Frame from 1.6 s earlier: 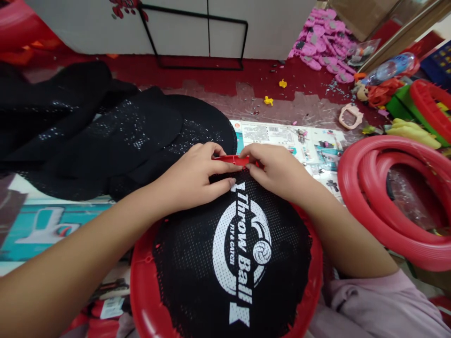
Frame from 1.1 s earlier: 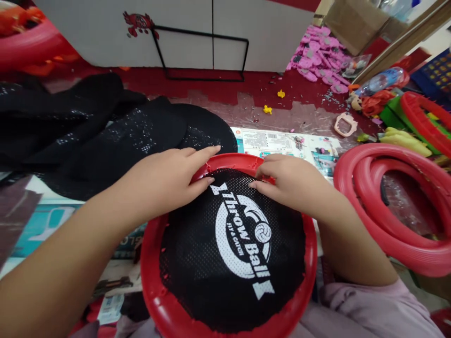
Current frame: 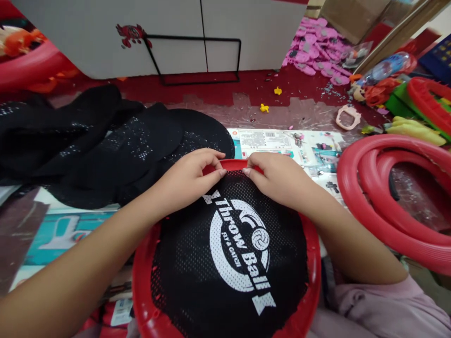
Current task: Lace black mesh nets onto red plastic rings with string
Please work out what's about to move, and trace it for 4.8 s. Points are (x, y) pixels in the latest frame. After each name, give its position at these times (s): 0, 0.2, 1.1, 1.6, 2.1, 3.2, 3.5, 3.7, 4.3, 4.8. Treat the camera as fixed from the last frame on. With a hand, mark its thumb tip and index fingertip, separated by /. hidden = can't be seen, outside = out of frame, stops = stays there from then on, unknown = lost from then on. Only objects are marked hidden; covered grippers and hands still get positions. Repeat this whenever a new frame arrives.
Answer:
left hand: (225, 171)/(218, 180) (225, 169)/(220, 176) (222, 171)/(217, 178) (223, 171)/(226, 169) (228, 181)/(239, 175) (228, 175)/(229, 180) (227, 176)/(223, 183) (225, 174)/(222, 179) stops
right hand: (247, 168)/(250, 174) (249, 168)/(251, 174) (248, 169)/(251, 175) (249, 167)/(251, 173) (248, 169)/(253, 177) (252, 180)/(252, 186) (248, 181)/(249, 187) (251, 176)/(253, 182) (252, 172)/(254, 177) (255, 172)/(255, 177)

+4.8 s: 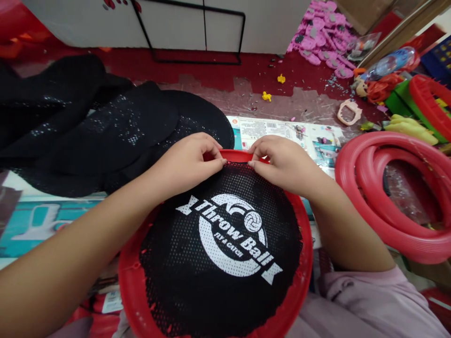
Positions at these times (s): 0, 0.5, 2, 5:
red plastic ring with pegs: (216, 253) (216, 254) (215, 253) (170, 8)
black Throw Ball mesh net: (223, 246) (222, 246) (222, 246) (214, 33)
left hand: (221, 160)/(218, 168) (220, 162)/(217, 170) (220, 162)/(211, 169) (127, 164)/(128, 101)
right hand: (256, 163)/(255, 169) (256, 162)/(255, 167) (265, 168)/(265, 172) (352, 162)/(298, 130)

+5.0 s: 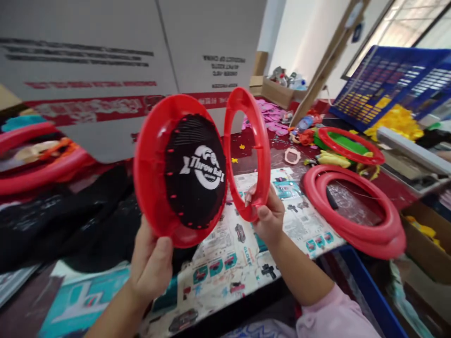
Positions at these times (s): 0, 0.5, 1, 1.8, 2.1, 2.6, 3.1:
red plastic ring with pegs: (180, 171) (172, 179) (179, 178) (187, 182) (188, 180) (180, 176) (252, 229)
black Throw Ball mesh net: (196, 171) (180, 179) (189, 175) (179, 179) (178, 177) (198, 175) (250, 217)
red plastic cover ring: (247, 155) (199, 165) (210, 167) (206, 177) (208, 173) (195, 174) (254, 250)
left hand: (165, 231)/(165, 204) (179, 237)/(163, 204) (208, 244)/(195, 207) (213, 254)/(207, 218) (210, 253)/(203, 216) (206, 243)/(185, 218) (201, 256)/(203, 240)
right hand: (259, 206)/(243, 191) (206, 224)/(206, 192) (210, 253)/(204, 224) (208, 264)/(202, 227) (207, 263)/(198, 228) (199, 299)/(186, 224) (295, 231)/(294, 215)

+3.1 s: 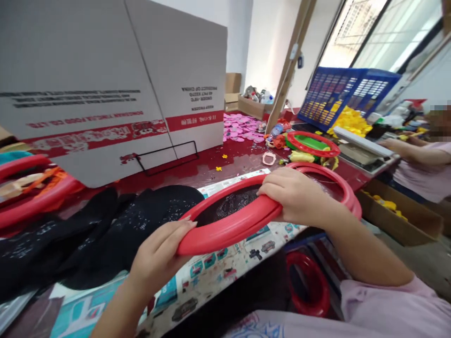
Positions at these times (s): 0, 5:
red plastic ring with pegs: (231, 212) (193, 229)
black Throw Ball mesh net: (229, 204) (198, 219)
red plastic cover ring: (234, 225) (193, 249)
left hand: (195, 242)/(195, 226) (117, 245)/(145, 218)
right hand: (261, 207)/(260, 196) (233, 247)/(231, 225)

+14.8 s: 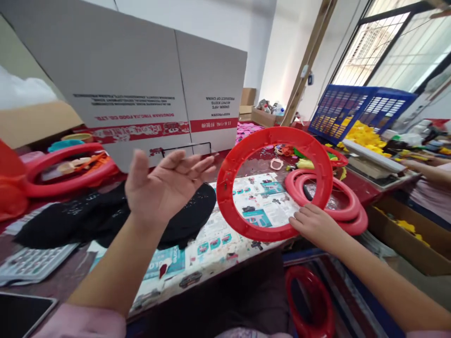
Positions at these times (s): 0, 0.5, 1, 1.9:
red plastic ring with pegs: (275, 184) (278, 163) (276, 151) (124, 184)
left hand: (145, 147)/(187, 158) (249, 301)/(256, 277) (144, 165)/(151, 183) (208, 205)/(216, 201)
right hand: (296, 221)/(294, 223) (295, 195)/(292, 196) (294, 188)/(290, 188) (207, 213)/(212, 198)

